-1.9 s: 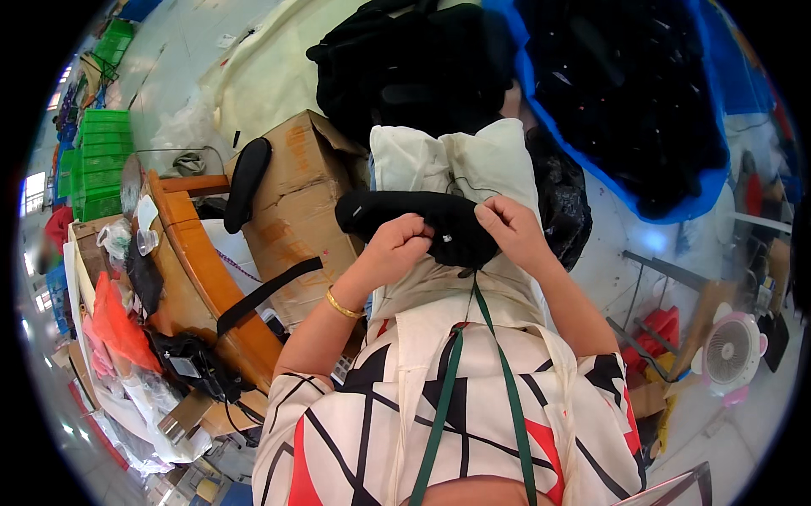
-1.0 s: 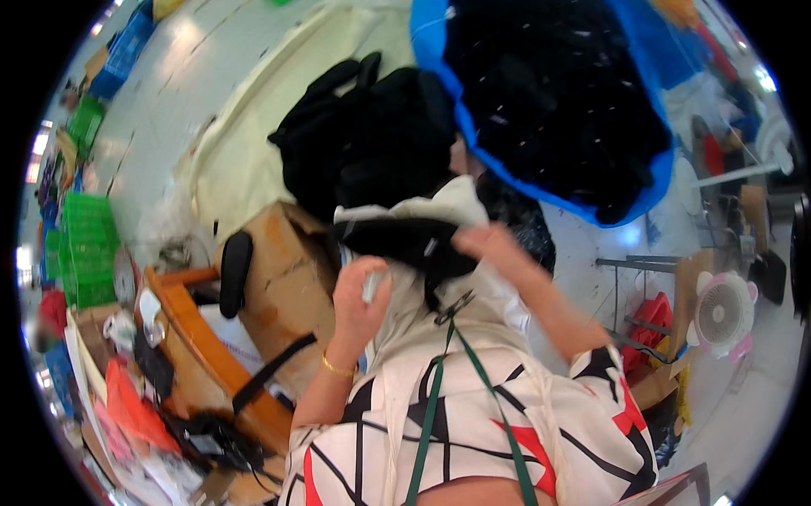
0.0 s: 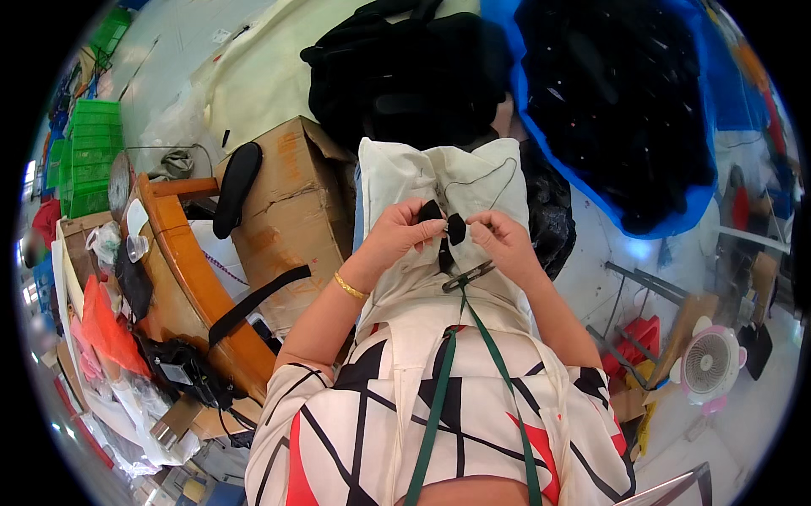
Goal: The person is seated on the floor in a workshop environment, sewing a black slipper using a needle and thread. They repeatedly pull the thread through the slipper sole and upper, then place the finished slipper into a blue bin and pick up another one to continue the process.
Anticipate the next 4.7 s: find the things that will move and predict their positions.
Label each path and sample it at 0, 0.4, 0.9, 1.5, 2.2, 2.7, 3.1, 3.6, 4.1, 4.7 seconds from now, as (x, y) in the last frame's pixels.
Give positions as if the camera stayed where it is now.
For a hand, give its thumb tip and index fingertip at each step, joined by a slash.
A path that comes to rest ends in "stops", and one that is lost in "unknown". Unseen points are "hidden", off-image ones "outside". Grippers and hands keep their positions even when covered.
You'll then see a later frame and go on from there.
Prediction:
small black bow with a silver center: (444, 221) (442, 229) (449, 242) (448, 248) (449, 275) (448, 277) (447, 280) (450, 289) (456, 287) (441, 262)
sewing needle with black thread: (466, 221) (456, 224) (463, 224) (457, 241) (453, 271) (451, 273) (449, 275) (452, 283) (456, 282) (442, 266)
left hand: (443, 224)/(443, 224) (432, 227)/(435, 228) (442, 250)/(445, 233) (443, 251)/(451, 245) (438, 278)/(444, 263) (437, 281)/(442, 267) (438, 285)/(441, 271) (443, 292)/(448, 282) (448, 297)/(451, 286) (438, 264)/(437, 254)
right hand: (472, 229)/(470, 226) (456, 233)/(457, 228) (464, 232)/(460, 231) (459, 246)/(461, 240) (474, 276)/(464, 270) (475, 278)/(460, 273) (465, 280)/(455, 278) (460, 287)/(456, 286) (459, 287)/(449, 263) (441, 290)/(436, 286)

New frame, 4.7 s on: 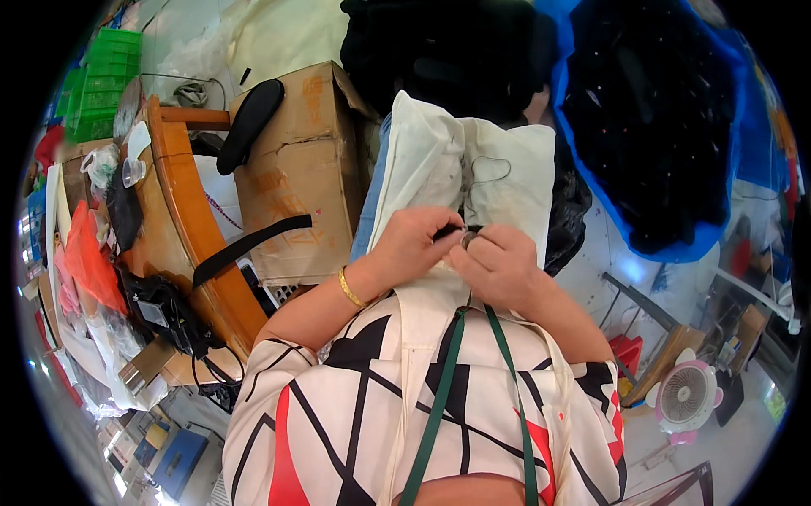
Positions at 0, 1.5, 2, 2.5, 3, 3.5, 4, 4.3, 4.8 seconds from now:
black slipper: (250, 124) (256, 123) (365, 178) (402, 201) stops
small black bow with a silver center: (461, 233) (459, 201) (483, 196) (469, 207) hidden hidden hidden hidden hidden
sewing needle with black thread: (465, 237) (476, 197) (502, 196) (476, 195) (447, 198) (432, 198) stops
left hand: (457, 235)/(457, 225) (259, 127)/(245, 131) (368, 206)/(351, 186) (433, 233)/(426, 201) (415, 193)/(416, 197) (418, 191)/(419, 193) (418, 195)/(419, 195) stops
right hand: (458, 262)/(455, 257) (483, 206)/(483, 200) (503, 205)/(503, 200) (479, 203)/(475, 198) (452, 210)/(450, 206) (443, 208)/(439, 201) stops

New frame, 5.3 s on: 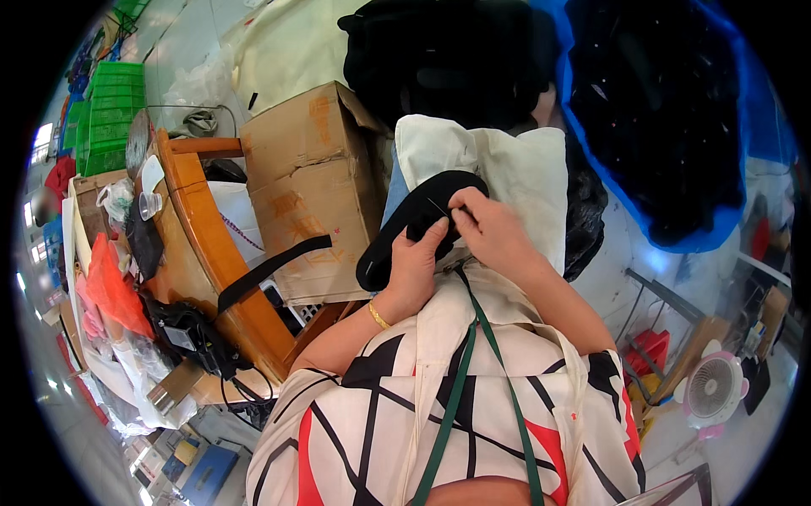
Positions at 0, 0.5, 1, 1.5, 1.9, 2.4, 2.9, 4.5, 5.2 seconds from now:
black slipper: (417, 221) (472, 181) (486, 217) (484, 216) (484, 211) (484, 212) (484, 208) (476, 207) (475, 212)
small black bow with a silver center: hidden hidden hidden (448, 238) (466, 244) (465, 245) (472, 253) (466, 255) (463, 262)
sewing needle with black thread: (438, 206) (524, 201) (598, 220) (602, 219) (478, 244) (475, 244) (482, 250) (478, 252) (693, 229)
left hand: (443, 220)/(449, 212) (484, 236)/(478, 219) (482, 224)/(469, 226) (465, 244)/(460, 238) (460, 234)/(465, 235) (461, 234)/(465, 237) (468, 239)/(470, 237) (474, 259)/(472, 251) (463, 265)/(470, 253)
right hand: (458, 213)/(460, 205) (533, 195)/(528, 199) (629, 218)/(624, 230) (619, 219)/(619, 214) (488, 256)/(486, 250) (489, 256)/(485, 248) (489, 257)/(485, 254) (484, 253)/(489, 254) (714, 236)/(709, 234)

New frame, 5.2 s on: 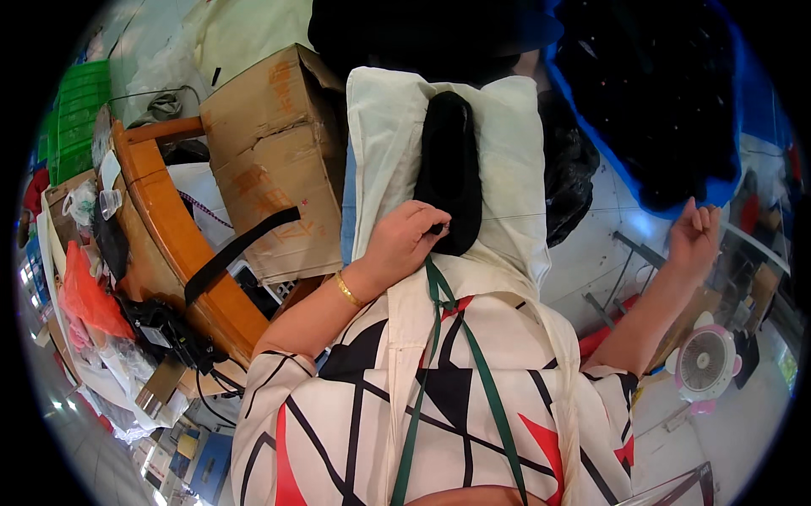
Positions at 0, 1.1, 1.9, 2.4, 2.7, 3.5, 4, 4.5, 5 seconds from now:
sewing needle with black thread: (692, 199) (453, 215) (431, 211) (442, 173) (586, 96) (450, 219) (449, 222) (445, 219) (443, 216)
left hand: (439, 232)/(446, 219) (435, 239)/(446, 226) (433, 239)/(443, 228) (434, 232)/(440, 222) (438, 229)/(440, 222) (433, 227)/(430, 217) stops
right hand: (714, 208)/(709, 206) (473, 220)/(465, 214) (445, 206)/(448, 205) (451, 162)/(449, 174) (598, 105)/(588, 104) (464, 225)/(460, 219) (466, 231)/(458, 222) (453, 231)/(455, 225) (450, 221)/(454, 216)

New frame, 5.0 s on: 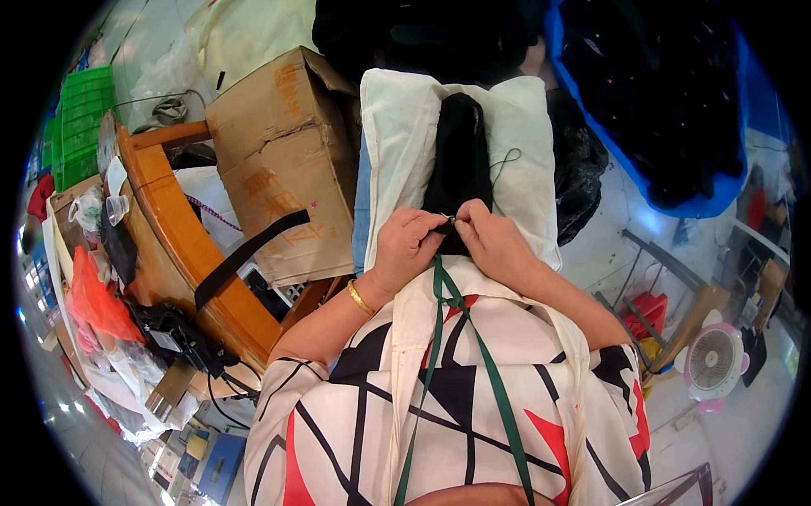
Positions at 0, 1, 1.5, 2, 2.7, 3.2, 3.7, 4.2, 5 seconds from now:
black slipper: (459, 172) (461, 170) (465, 176) (462, 174) (426, 96) (414, 171) stops
small black bow with a silver center: (451, 220) (456, 224) (457, 223) (457, 215) (395, 125) (395, 137) (395, 146) (399, 149) (397, 138)
sewing needle with black thread: (455, 218) (428, 187) (659, 67) (700, 60) (733, 140) (614, 119) (398, 134) (401, 140) (441, 107)
left hand: (437, 235)/(441, 221) (439, 237)/(448, 222) (448, 228)/(450, 216) (448, 229)/(420, 224) (357, 91)/(353, 80) (368, 83)/(362, 89) (395, 159)/(379, 148) (399, 163)/(389, 155) (383, 130)/(382, 143)
right hand: (461, 223)/(466, 217) (437, 164)/(441, 176) unknown

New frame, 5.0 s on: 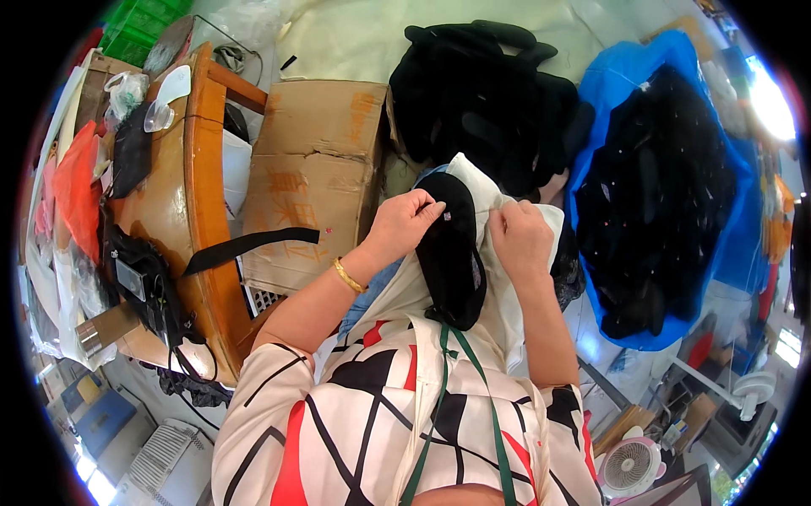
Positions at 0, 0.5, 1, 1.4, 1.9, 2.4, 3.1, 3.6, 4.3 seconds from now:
small black bow with a silver center: (447, 216) (440, 219) hidden hidden hidden hidden hidden (427, 220) (433, 219)
sewing needle with black thread: (494, 210) (480, 245) (479, 236) (469, 245) (611, 283) (602, 280) (509, 260) (440, 221) (443, 220)
left hand: (442, 205)/(432, 214) (438, 204)/(426, 210) (446, 239)/(444, 217) (439, 226)/(438, 218) (469, 229)/(436, 213) (451, 204)/(423, 206) (433, 209)/(422, 213) stops
right hand: (494, 210)/(504, 221) (521, 227)/(510, 257) (515, 228)/(507, 244) (487, 242)/(478, 262) (602, 293)/(598, 286) (614, 285)/(611, 276) (510, 268)/(507, 265) (452, 233)/(450, 230) (447, 233)/(453, 233)

